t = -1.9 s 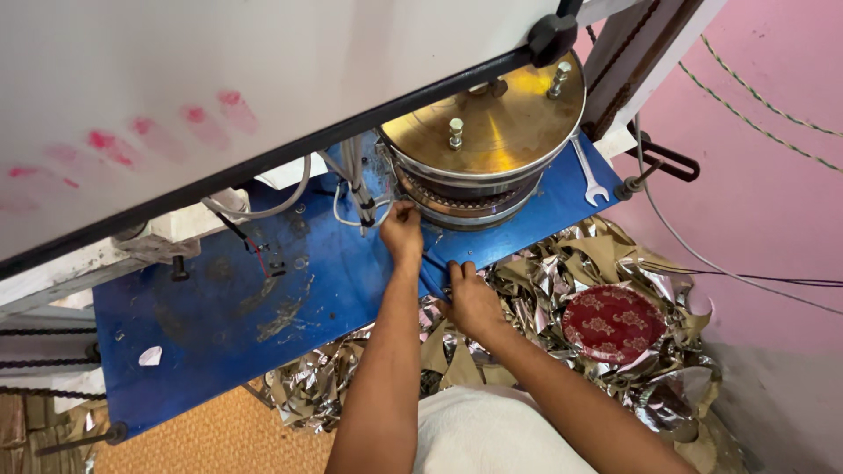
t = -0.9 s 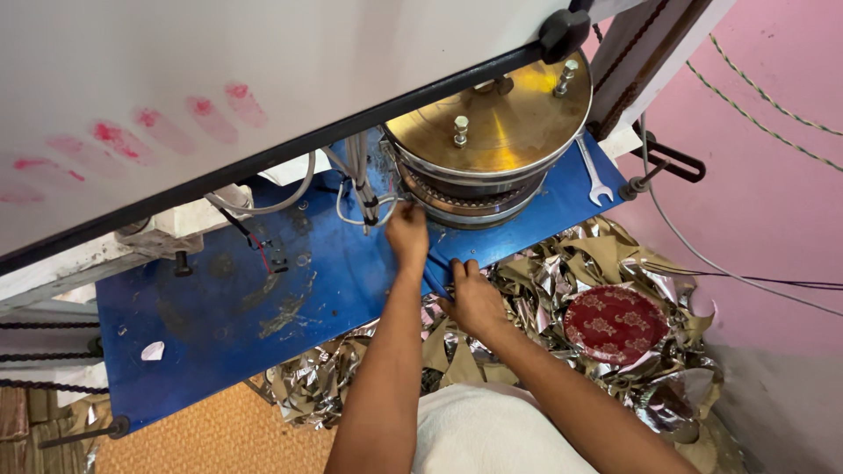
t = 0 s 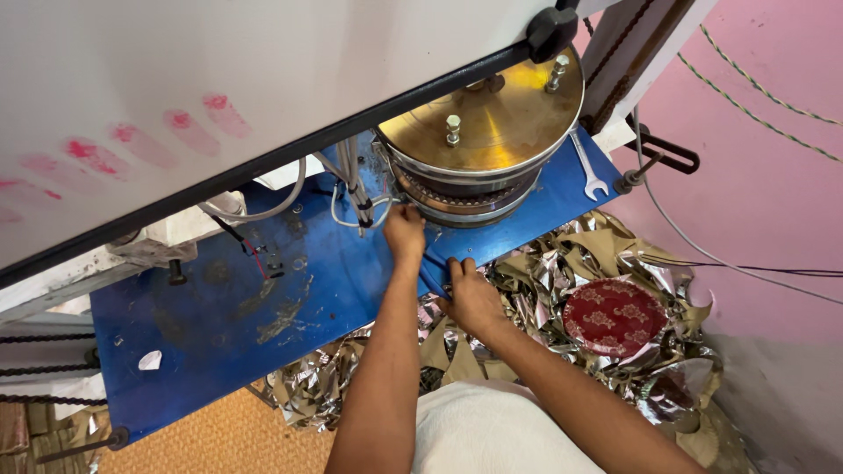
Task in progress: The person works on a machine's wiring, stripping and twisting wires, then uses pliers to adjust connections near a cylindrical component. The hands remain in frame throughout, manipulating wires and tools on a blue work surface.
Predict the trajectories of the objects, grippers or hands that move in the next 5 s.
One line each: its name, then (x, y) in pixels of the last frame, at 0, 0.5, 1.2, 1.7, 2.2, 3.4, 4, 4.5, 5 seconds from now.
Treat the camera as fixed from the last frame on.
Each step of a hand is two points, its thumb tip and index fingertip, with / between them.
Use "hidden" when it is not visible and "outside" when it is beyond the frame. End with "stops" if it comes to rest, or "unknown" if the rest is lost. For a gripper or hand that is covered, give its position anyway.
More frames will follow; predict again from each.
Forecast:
left hand: (412, 204)/(412, 211) (412, 206)/(413, 210) (415, 205)/(412, 207) (413, 206)/(412, 211) (413, 206)/(412, 211) (400, 204)/(404, 211) (397, 207)/(399, 208) (398, 212)/(393, 213) (397, 219)/(394, 218)

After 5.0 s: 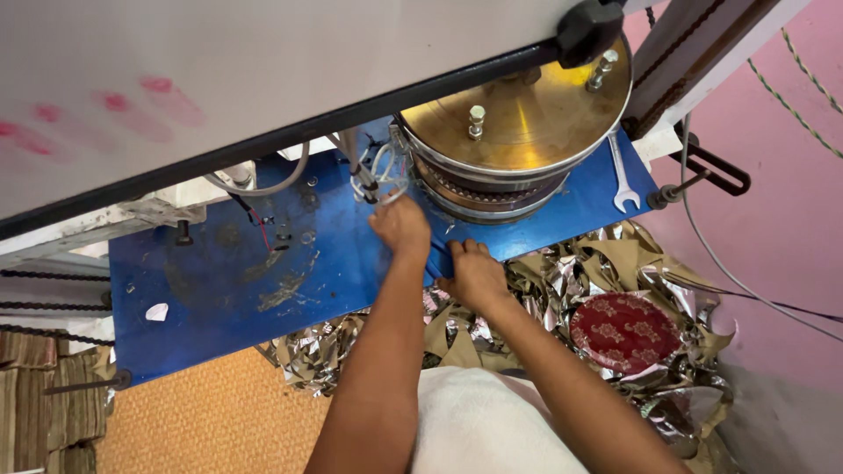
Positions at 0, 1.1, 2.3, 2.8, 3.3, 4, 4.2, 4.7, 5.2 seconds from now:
looped grey-white wire bundle: (375, 179) (382, 190) (386, 195) stops
left hand: (405, 203)/(403, 202) (407, 195)/(411, 199) (401, 202)/(404, 188) (401, 194)/(405, 194) (399, 193)/(400, 201) (400, 193)/(404, 187) (401, 193)/(408, 189) (398, 184)/(402, 178) (398, 184)/(400, 191)
right hand: (441, 284)/(453, 244) (408, 190)/(406, 172) (393, 186)/(397, 179) (403, 188)/(399, 182) (396, 186)/(392, 177) (403, 187)/(398, 181) (406, 182)/(402, 178) (401, 179)/(403, 167) (398, 174)/(406, 165)

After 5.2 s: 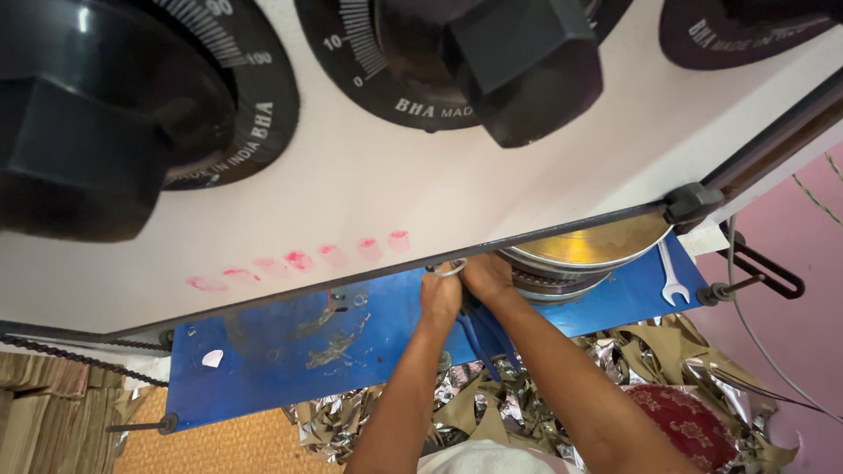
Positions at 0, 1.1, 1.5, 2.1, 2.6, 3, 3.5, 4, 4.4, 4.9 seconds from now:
left hand: (455, 258)/(454, 263) (439, 261)/(447, 262) (454, 257)/(450, 257) (452, 258)/(452, 263) (450, 262)/(456, 264) (447, 277)/(449, 278) (385, 286)/(387, 276) (399, 263)/(398, 262) (426, 356)/(426, 349) (462, 371)/(471, 370)
right hand: (456, 249)/(463, 240) (487, 334)/(479, 321) (512, 395)/(507, 383) (518, 409)/(511, 397) (520, 412)/(512, 400) (517, 411)/(510, 398) (513, 362)/(510, 346) (533, 343)/(533, 333) (528, 334)/(531, 329) (476, 374)/(477, 364)

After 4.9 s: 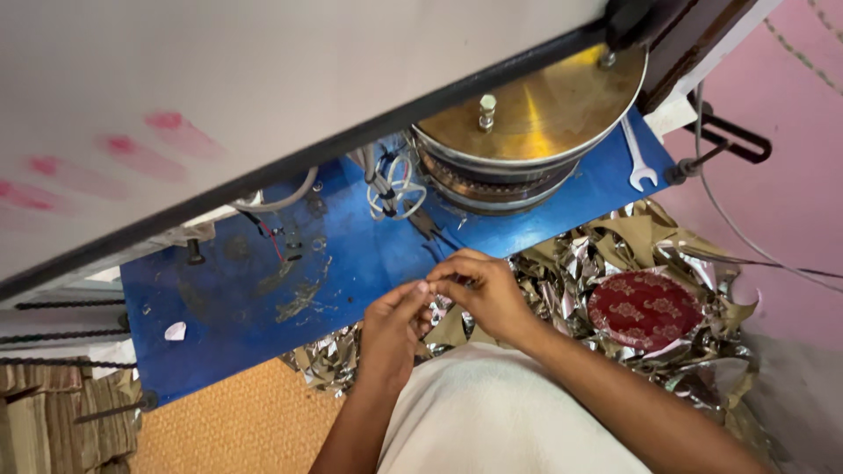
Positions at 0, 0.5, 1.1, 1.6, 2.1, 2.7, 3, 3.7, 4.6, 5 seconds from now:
left hand: (421, 287)/(431, 285) (358, 263)/(352, 261) (359, 161)/(356, 156) (404, 140)/(400, 135) (405, 141)/(402, 138) (411, 149)/(402, 148) (407, 151)/(403, 141) (404, 151)/(401, 153) (404, 143)/(403, 138) (408, 145)/(407, 139)
right hand: (432, 287)/(432, 277) (445, 275)/(440, 262) (456, 262)/(468, 241) (487, 265)/(495, 254) (496, 276)/(501, 269) (500, 284)/(504, 276) (501, 286)/(505, 277) (484, 273)/(487, 260) stops

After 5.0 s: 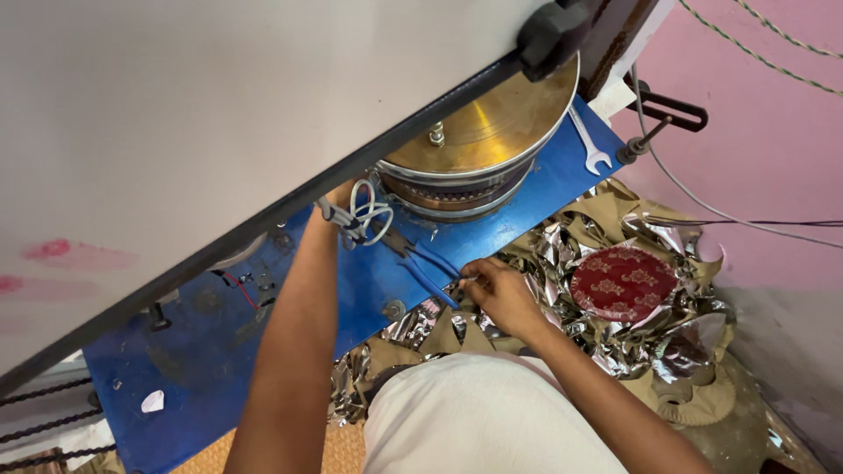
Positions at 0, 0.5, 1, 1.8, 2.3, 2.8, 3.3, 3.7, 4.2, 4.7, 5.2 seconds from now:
blue-handled pliers: (421, 262) (421, 262) (421, 262) (421, 262) (421, 262) (421, 262) (421, 262) (421, 262) (421, 262) (422, 264) (458, 297)
right hand: (463, 284)/(466, 273) (468, 286)/(468, 275) (467, 290)/(467, 281) (437, 294)/(436, 259) (439, 295)/(436, 256) (438, 294)/(434, 255) (436, 297)/(433, 258) (436, 300)/(428, 258) (434, 296)/(432, 267) (426, 296)/(439, 298) (459, 323)/(456, 325)

